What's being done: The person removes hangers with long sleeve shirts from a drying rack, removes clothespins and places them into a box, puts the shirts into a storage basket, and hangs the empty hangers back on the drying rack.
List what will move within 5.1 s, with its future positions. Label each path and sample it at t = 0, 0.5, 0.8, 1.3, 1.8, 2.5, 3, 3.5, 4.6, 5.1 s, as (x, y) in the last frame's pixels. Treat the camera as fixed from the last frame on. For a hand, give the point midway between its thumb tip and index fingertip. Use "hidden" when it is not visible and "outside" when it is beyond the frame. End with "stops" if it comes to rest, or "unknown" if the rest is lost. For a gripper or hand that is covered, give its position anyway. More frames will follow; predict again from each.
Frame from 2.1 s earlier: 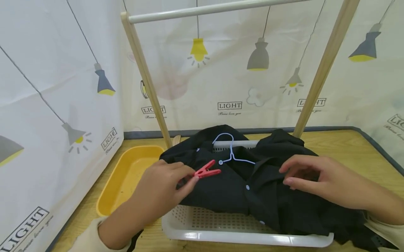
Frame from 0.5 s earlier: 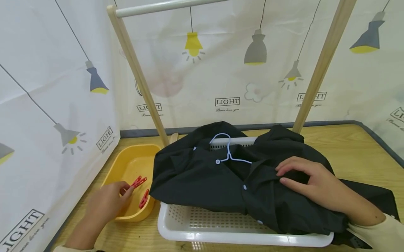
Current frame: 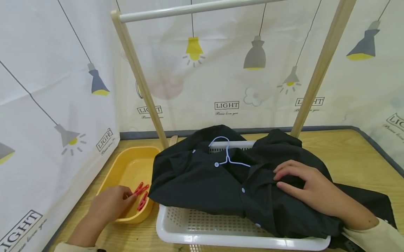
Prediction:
left hand: (140, 196) (144, 171) (165, 163) (195, 168) (191, 164) (192, 165) (192, 167) (194, 172) (197, 176) (194, 174)

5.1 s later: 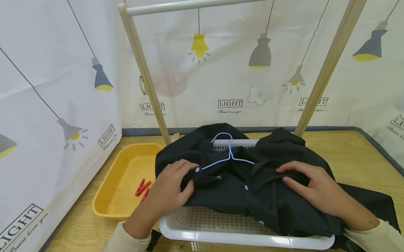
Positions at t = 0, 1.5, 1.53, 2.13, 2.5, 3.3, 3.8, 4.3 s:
light blue wire hanger: (231, 157) (230, 152) (230, 152) (231, 150) (236, 146) (236, 148) stops
left hand: (197, 172) (191, 172) (191, 172) (187, 168) (187, 168) (190, 172) stops
right hand: (276, 173) (278, 173) (278, 173) (281, 170) (289, 167) stops

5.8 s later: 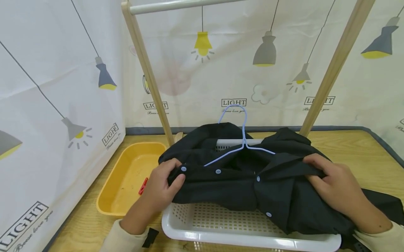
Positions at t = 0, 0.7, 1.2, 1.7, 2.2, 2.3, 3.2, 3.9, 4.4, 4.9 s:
left hand: (186, 171) (187, 173) (184, 177) (188, 174) (189, 177) (189, 178) (187, 179) (183, 176) (181, 185) (178, 190)

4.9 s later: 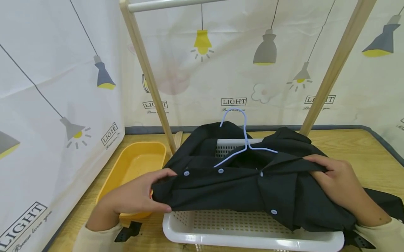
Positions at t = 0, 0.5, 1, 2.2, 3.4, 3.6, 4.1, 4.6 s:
light blue wire hanger: (247, 147) (247, 146) (249, 144) (249, 143) (255, 145) (255, 145) (257, 143) (258, 141)
left hand: (178, 189) (179, 186) (179, 184) (180, 176) (182, 180) (181, 182) (178, 181) (183, 182)

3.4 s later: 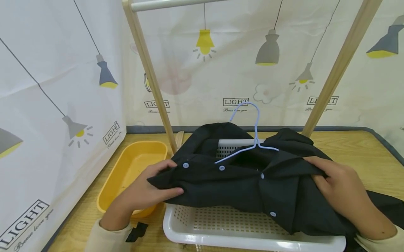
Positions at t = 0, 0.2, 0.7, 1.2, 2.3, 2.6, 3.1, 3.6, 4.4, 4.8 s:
left hand: (183, 180) (182, 182) (179, 181) (184, 182) (192, 178) (196, 179) (196, 168) (199, 172) (188, 169) (178, 163)

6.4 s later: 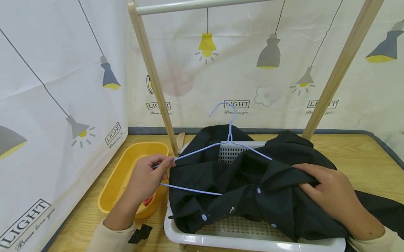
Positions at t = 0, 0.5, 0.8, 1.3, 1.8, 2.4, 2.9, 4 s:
light blue wire hanger: (230, 142) (216, 138) (211, 136) (203, 130) (205, 127) (210, 125) (219, 127) (269, 107)
left hand: (176, 160) (163, 154) (159, 152) (152, 150) (155, 150) (157, 150) (162, 153) (186, 159)
right hand: (290, 173) (289, 173) (290, 174) (289, 178) (284, 182) (290, 163) (300, 157) (354, 150)

